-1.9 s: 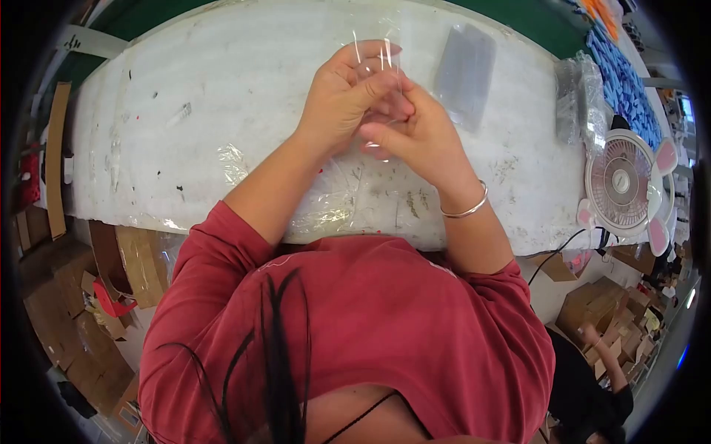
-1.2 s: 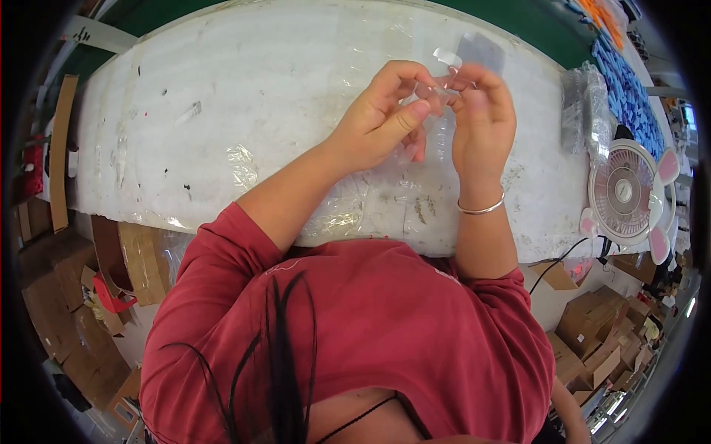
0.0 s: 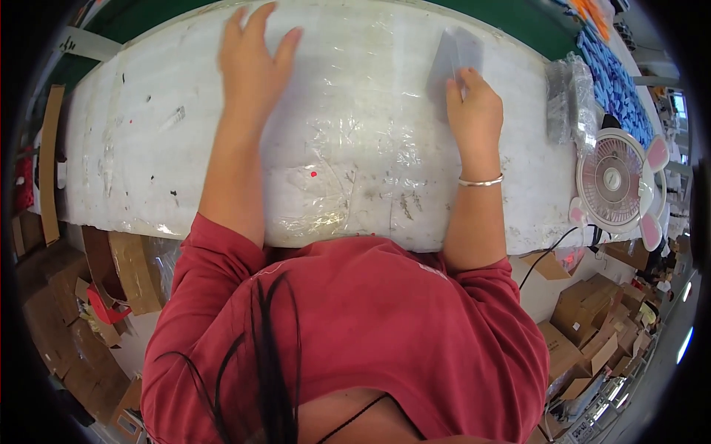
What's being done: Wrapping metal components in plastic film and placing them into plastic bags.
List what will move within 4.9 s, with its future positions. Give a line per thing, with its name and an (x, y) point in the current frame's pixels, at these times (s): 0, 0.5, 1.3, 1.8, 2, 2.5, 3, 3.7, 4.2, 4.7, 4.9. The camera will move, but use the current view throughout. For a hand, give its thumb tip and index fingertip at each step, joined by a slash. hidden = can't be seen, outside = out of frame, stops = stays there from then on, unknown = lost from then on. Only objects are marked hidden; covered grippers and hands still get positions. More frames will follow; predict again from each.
clear plastic folding box: (321, 89) (251, 91) stops
clear plastic folding box: (457, 61) (406, 107) (410, 126) (369, 101) (354, 86) (405, 93) (402, 99) (400, 99) (256, 75) (219, 94) (219, 94)
clear plastic folding box: hidden hidden hidden hidden hidden hidden hidden hidden (462, 55) (395, 101) (396, 112)
left hand: (278, 36)/(263, 6) (374, 60)/(423, 108) (406, 118)/(414, 134) (378, 67)/(379, 62) (356, 56)/(357, 42) (400, 100)/(396, 64) (407, 111)/(396, 71) (404, 103)/(394, 65) (303, 43)/(269, 21) (370, 56)/(415, 91) (368, 61)/(420, 112)
right hand: (456, 86)/(463, 73) (404, 97)/(418, 68) (402, 157)/(407, 133) (354, 150)/(376, 85) (357, 133)/(379, 78) (408, 95)/(419, 65) (419, 97)/(417, 81) (416, 101)/(407, 84) (451, 81)/(461, 74) (389, 102)/(399, 67) (396, 102)/(411, 68)

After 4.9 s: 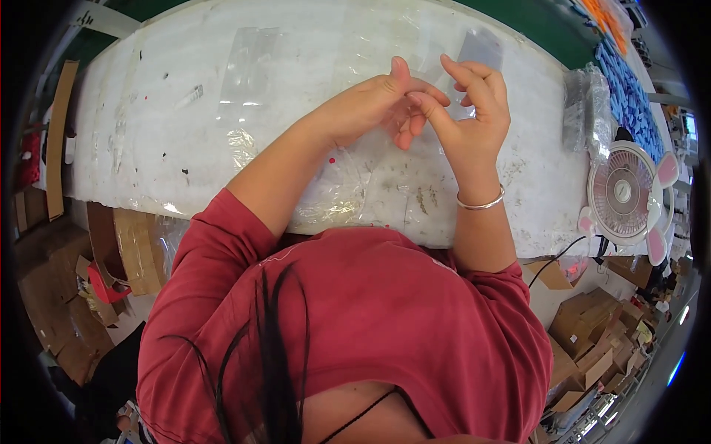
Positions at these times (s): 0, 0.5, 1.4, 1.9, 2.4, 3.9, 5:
clear plastic folding box: (422, 104) (419, 116) (401, 76) (410, 81) (429, 89) (431, 90) (211, 77)
left hand: (397, 49)/(446, 107) (414, 95)/(425, 126) (409, 65)/(416, 49) (390, 52)/(384, 22) (416, 81)/(434, 63) (424, 83)/(432, 53) (406, 57)/(438, 112)
right hand: (422, 95)/(440, 61) (416, 142)/(425, 108) (385, 132)/(404, 71) (417, 101)/(448, 54) (429, 102)/(438, 75) (439, 98)/(435, 76) (426, 100)/(442, 73)

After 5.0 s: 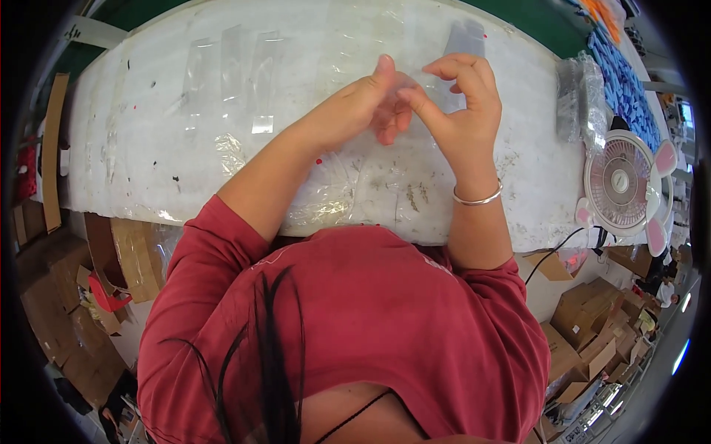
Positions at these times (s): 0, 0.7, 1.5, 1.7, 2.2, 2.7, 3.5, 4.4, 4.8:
clear plastic folding box: (402, 93) (421, 107) (406, 73) (423, 80) (422, 81) (387, 62) (474, 99) (319, 83) (319, 83)
clear plastic folding box: hidden hidden hidden hidden hidden hidden (521, 96) (480, 119) (456, 127)
left hand: (383, 50)/(422, 106) (421, 109)/(424, 112) (408, 71)/(407, 30) (418, 84)/(415, 40) (425, 90)/(418, 48) (392, 37)/(403, 20) (490, 84)/(476, 50) (467, 99)/(474, 91) (449, 126)/(451, 102)
right hand: (408, 94)/(423, 64) (421, 133)/(428, 80) (403, 95)/(425, 36) (455, 62)/(458, 31) (440, 74)/(430, 61) (412, 85)/(427, 40) (506, 113)/(513, 90) (451, 115)/(465, 92) (437, 148)/(449, 132)

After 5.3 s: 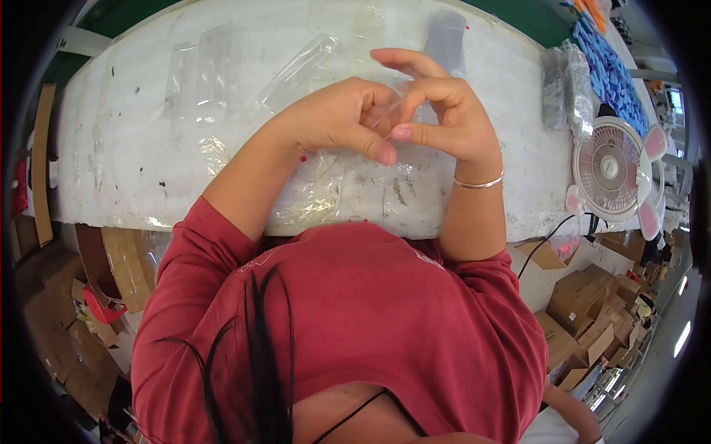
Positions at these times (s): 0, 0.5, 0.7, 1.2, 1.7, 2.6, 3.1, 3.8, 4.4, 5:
clear plastic folding box: (295, 73) (295, 73) (295, 73) (295, 73) (295, 73) (268, 73) (239, 75) stops
clear plastic folding box: (383, 117) (354, 59) (349, 54) (389, 62) (392, 74) (291, 55) (265, 72) stops
clear plastic folding box: hidden hidden hidden hidden hidden hidden (311, 59) (349, 101) (334, 152) (318, 70)
left hand: (387, 147)/(395, 129) (320, 44)/(325, 30) (240, 36)/(246, 9) (275, 67)/(281, 34) (288, 95)/(284, 50) (236, 88)/(235, 56) (159, 72)/(210, 51) (227, 78)/(285, 115) (271, 187)/(277, 166) (212, 60)/(238, 36)
right hand: (396, 137)/(396, 107) (302, 124)/(328, 44) (271, 124)/(299, 41) (307, 54)/(326, 15) (321, 79)/(315, 55) (334, 51)/(348, 28) (241, 94)/(246, 65) (259, 134)/(260, 94) (275, 188)/(252, 155) (259, 134)/(277, 74)

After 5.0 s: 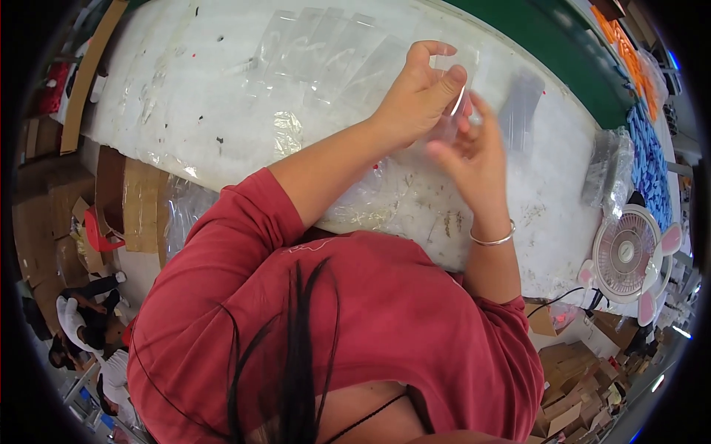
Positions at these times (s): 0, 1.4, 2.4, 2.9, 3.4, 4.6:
clear plastic folding box: (453, 98) (485, 128) (394, 88) stops
clear plastic folding box: hidden hidden (466, 107) (495, 152) (491, 175) (483, 104)
left hand: (464, 73)/(454, 53) (500, 153)/(501, 87) (493, 76)/(490, 73) (535, 137)/(527, 170) (531, 180)/(514, 184) (530, 125)/(511, 74)
right hand: (442, 143)/(467, 101) (499, 136)/(494, 118) (483, 150)/(484, 129) (521, 155)/(537, 140) (504, 187)/(513, 169) (526, 145)/(552, 117)

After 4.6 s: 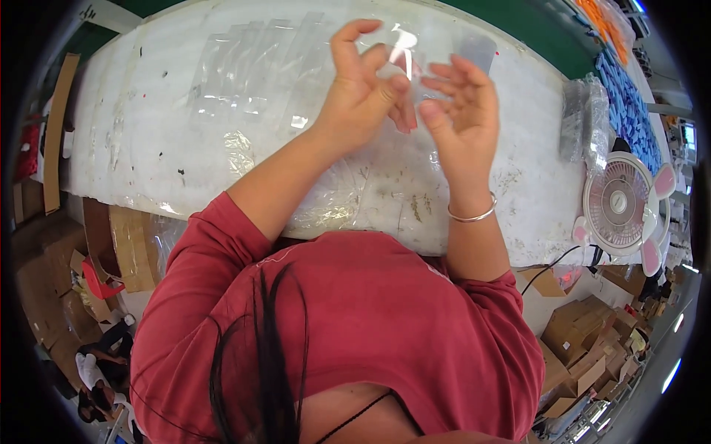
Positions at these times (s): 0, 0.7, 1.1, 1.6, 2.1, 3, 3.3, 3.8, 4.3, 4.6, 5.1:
clear plastic folding box: (402, 72) (423, 93) (425, 101) (412, 78) (289, 62) (234, 78) (234, 78) (235, 61) (234, 75) hidden hidden
left hand: (404, 77)/(378, 26) (419, 131)/(409, 77) (417, 138)/(408, 86) (391, 96)/(379, 41) (291, 95)/(283, 54) (162, 273)/(143, 266) (110, 220)/(75, 213) (187, 128)/(154, 92) (192, 151)/(166, 127) (126, 241)/(101, 241) (186, 255)/(163, 261)
right hand: (418, 103)/(451, 59) (424, 106)/(421, 87) (427, 106)/(422, 86) (397, 99)/(402, 53) (349, 93)/(378, 48) (272, 172)/(286, 130) (304, 138)/(323, 92) (346, 116)/(367, 72) (371, 129)/(389, 87) (384, 127)/(403, 84) (532, 105)/(557, 93)

